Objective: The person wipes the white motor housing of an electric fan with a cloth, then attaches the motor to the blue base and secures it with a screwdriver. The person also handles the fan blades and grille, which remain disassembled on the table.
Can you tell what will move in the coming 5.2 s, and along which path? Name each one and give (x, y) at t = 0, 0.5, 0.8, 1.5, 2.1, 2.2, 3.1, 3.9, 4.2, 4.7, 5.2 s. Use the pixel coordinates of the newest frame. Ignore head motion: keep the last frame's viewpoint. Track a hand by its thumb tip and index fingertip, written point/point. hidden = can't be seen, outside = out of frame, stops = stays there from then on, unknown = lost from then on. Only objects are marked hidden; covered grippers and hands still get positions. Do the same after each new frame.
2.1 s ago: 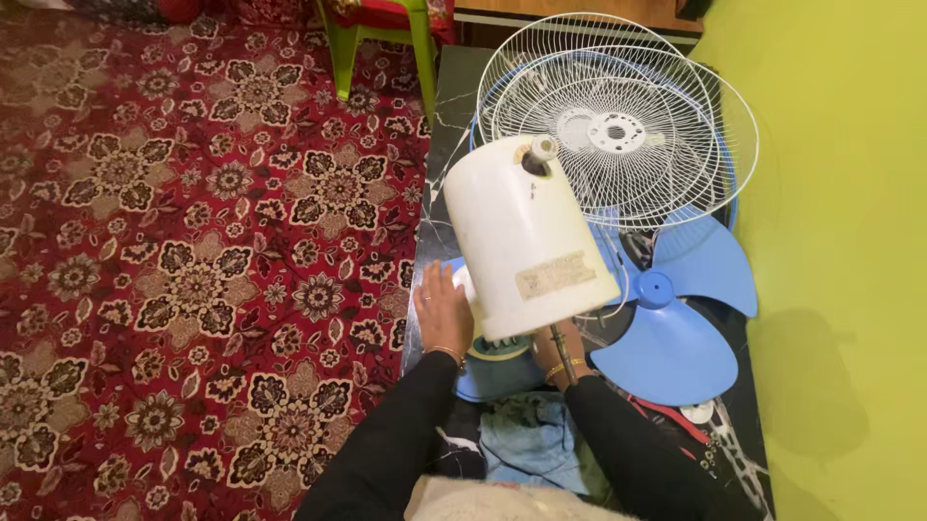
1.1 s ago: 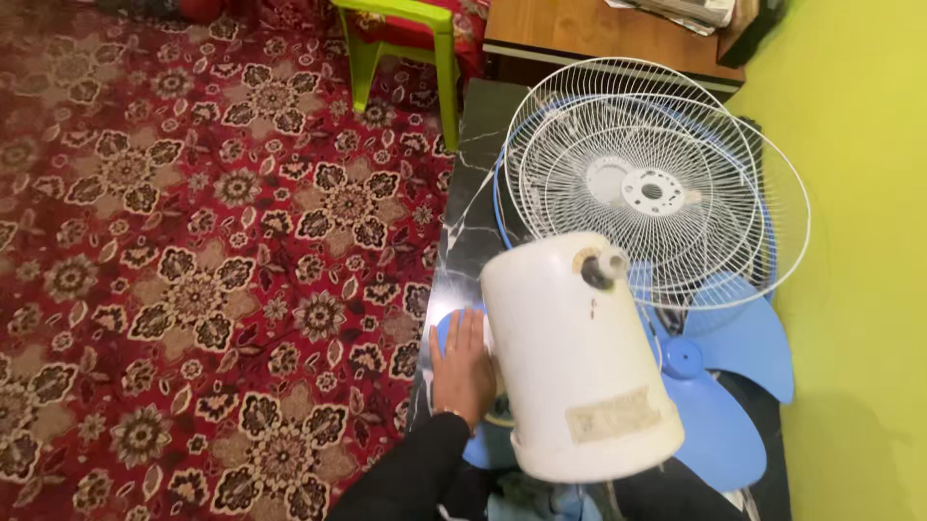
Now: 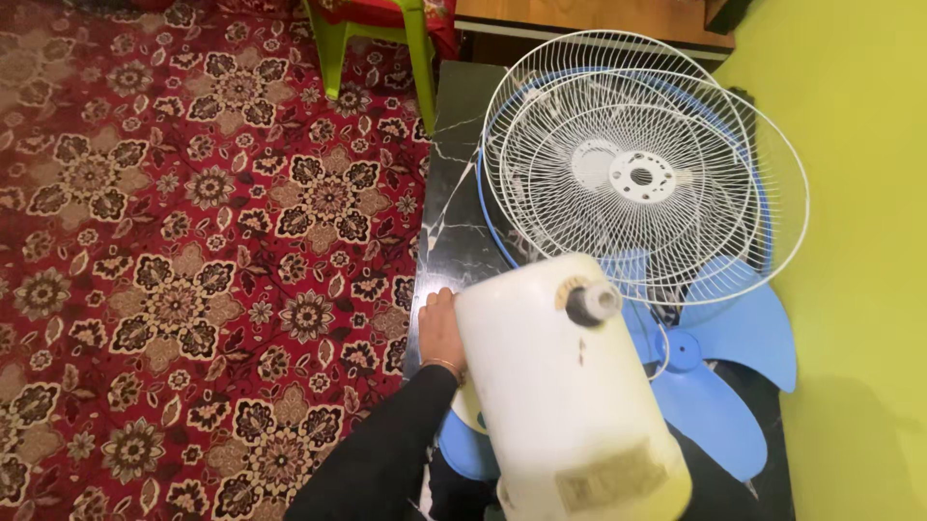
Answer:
table fan body with white motor and blue base: (543, 398) (541, 345) (538, 311) (534, 347) (522, 313) (521, 306) (544, 373) (529, 398) (526, 392) stops
left hand: (472, 312)/(464, 307) (470, 292)/(465, 288) (472, 313)/(453, 291) (478, 355)/(468, 311) (521, 344)/(508, 306) (516, 318)/(516, 300) (587, 362)/(561, 319) (549, 347)/(528, 325) (539, 338)/(520, 322) (537, 336)/(521, 325) (520, 354)/(504, 339)
right hand: (527, 318)/(528, 296) (526, 325)/(528, 301) (525, 333)/(527, 310) (524, 331)/(528, 306) (552, 388)/(575, 360) (556, 397)/(584, 370) (626, 468)/(622, 429) (651, 495)/(648, 465) (651, 471)/(647, 449) (653, 455)/(648, 434) (680, 445)/(667, 431)

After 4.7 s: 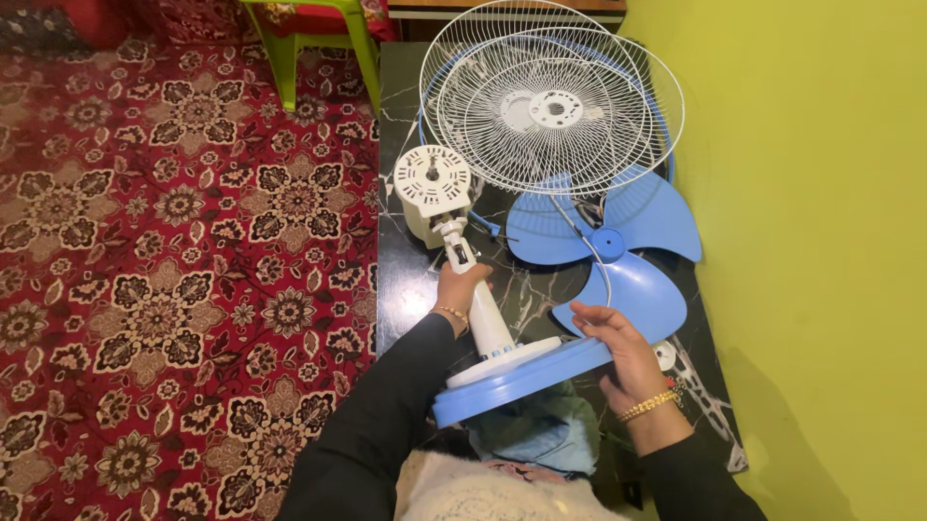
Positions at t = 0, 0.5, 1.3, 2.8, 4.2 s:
table fan body with white motor and blue base: (482, 307) (479, 305) (491, 304) (495, 321) (496, 265)
blue-green cloth: (536, 430) (536, 430) (537, 449) (535, 429) (534, 461)
left hand: (488, 267)/(475, 263) (475, 284)/(462, 280) (469, 302)/(474, 301) (499, 289)/(481, 285) (431, 305)/(444, 291)
right hand: (589, 328)/(583, 313) (611, 319)/(601, 312) (550, 411)/(589, 370) (490, 392)/(509, 355) (667, 386)/(666, 372)

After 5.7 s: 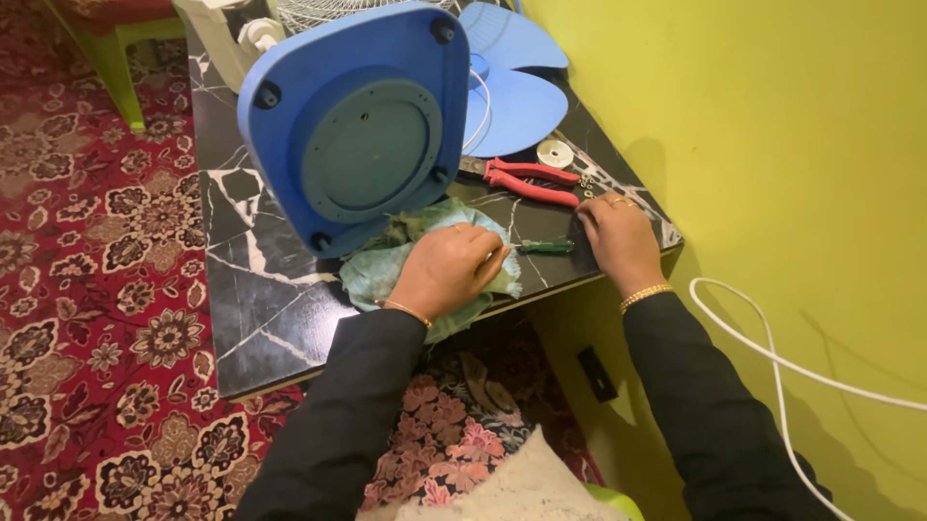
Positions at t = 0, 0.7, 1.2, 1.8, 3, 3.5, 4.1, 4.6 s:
table fan body with white motor and blue base: (345, 119) (345, 119) (345, 119) (345, 119) (356, 151) (355, 162) (353, 164) (333, 178)
small metal screw: hidden (507, 239) (428, 284) (387, 302) (307, 271) stops
left hand: (507, 252)/(488, 255) (493, 254)/(491, 226) (420, 284)/(420, 278) (377, 307)/(381, 295) (309, 266)/(278, 225) (306, 269)/(285, 227) (306, 272)/(282, 228) (283, 283)/(252, 256)
right hand: (581, 217)/(583, 212) (524, 240)/(515, 238) (439, 288)/(431, 274) (395, 309)/(399, 297) (319, 277)/(318, 268) (320, 272)/(317, 265) (317, 271)/(316, 263) (317, 269)/(324, 259)

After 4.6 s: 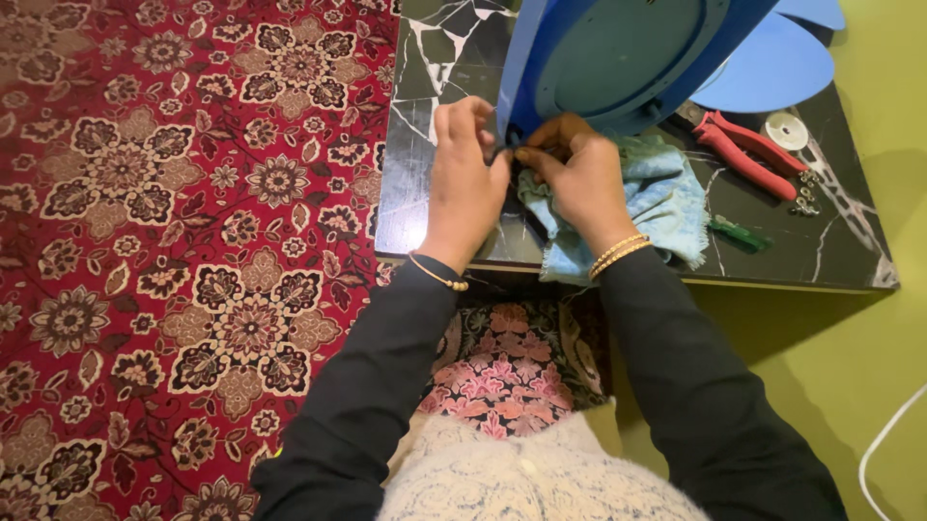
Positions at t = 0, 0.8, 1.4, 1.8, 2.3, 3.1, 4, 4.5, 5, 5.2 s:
table fan body with white motor and blue base: (616, 55) (622, 56) (627, 60) (626, 61) (625, 70) (621, 73) (598, 112) (592, 121) (598, 111) (601, 102)
green-handled screwdriver: (730, 230) (730, 230) (730, 230) (783, 236) (633, 250) (597, 236) (597, 237) (588, 245) (589, 235) (588, 234)
left hand: (496, 155)/(486, 114) (520, 159)/(526, 153) (525, 162)/(526, 156) (524, 162)/(527, 153) (524, 163)/(525, 155) (520, 167)/(521, 155) (526, 169)/(525, 159) stops
right hand: (523, 155)/(534, 147) (525, 159)/(540, 154) (748, 226)/(759, 212) (786, 246)/(797, 241) (646, 269)/(663, 251) (594, 246)/(612, 235) (598, 250)/(615, 245) (584, 262)/(613, 247) (587, 247)/(611, 246) (590, 242)/(610, 238)

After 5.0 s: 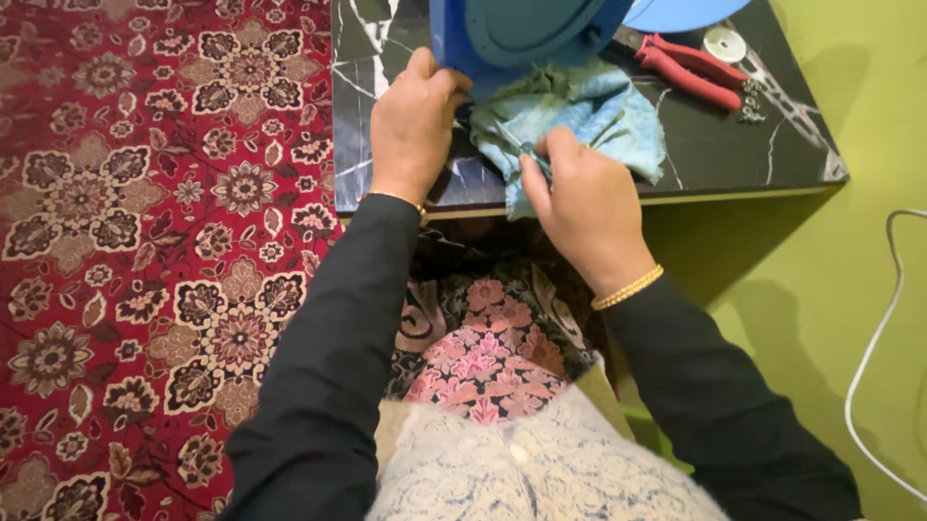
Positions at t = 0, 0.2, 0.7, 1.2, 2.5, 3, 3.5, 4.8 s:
table fan body with white motor and blue base: (524, 35) (525, 24) (529, 8) (532, 8) (533, 2) stops
right hand: (525, 158)/(546, 153) (526, 153)/(544, 146) (525, 156)/(539, 138) (523, 160)/(539, 139) (514, 162)/(541, 135) (526, 142)/(541, 142) stops

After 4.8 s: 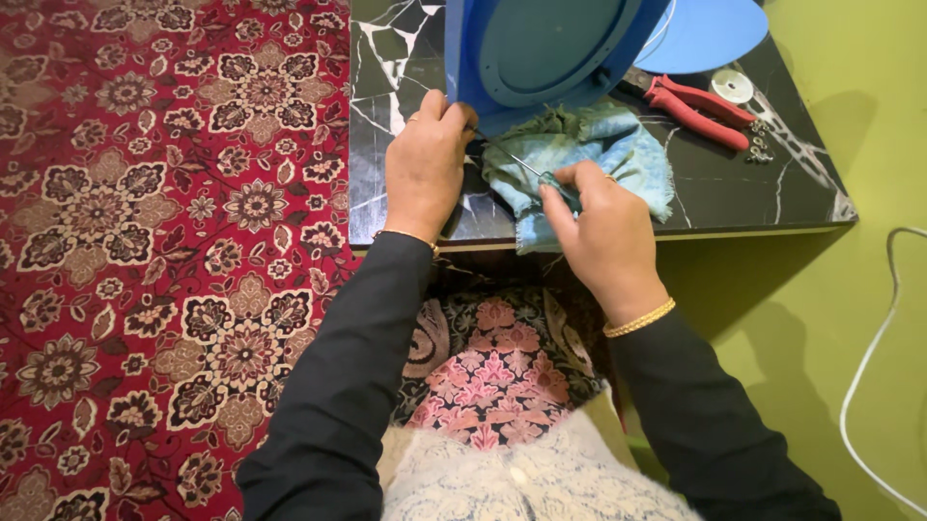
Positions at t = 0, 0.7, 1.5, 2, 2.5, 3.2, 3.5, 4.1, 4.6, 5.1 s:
table fan body with white motor and blue base: (547, 52) (546, 53) (543, 54) (546, 55) (547, 51) (535, 75) (536, 77) (550, 57) (565, 31) outside
green-handled screwdriver: (547, 179) (536, 187) (536, 188) (539, 185) (480, 227) hidden hidden hidden hidden hidden
right hand: (545, 190)/(562, 184) (536, 195)/(554, 192) (533, 198)/(549, 197) (537, 199)/(555, 186) (526, 185)/(527, 199) (497, 221)/(510, 215) (494, 220)/(509, 215) (490, 203)/(511, 205) (494, 203)/(513, 208) (480, 201)/(492, 198)

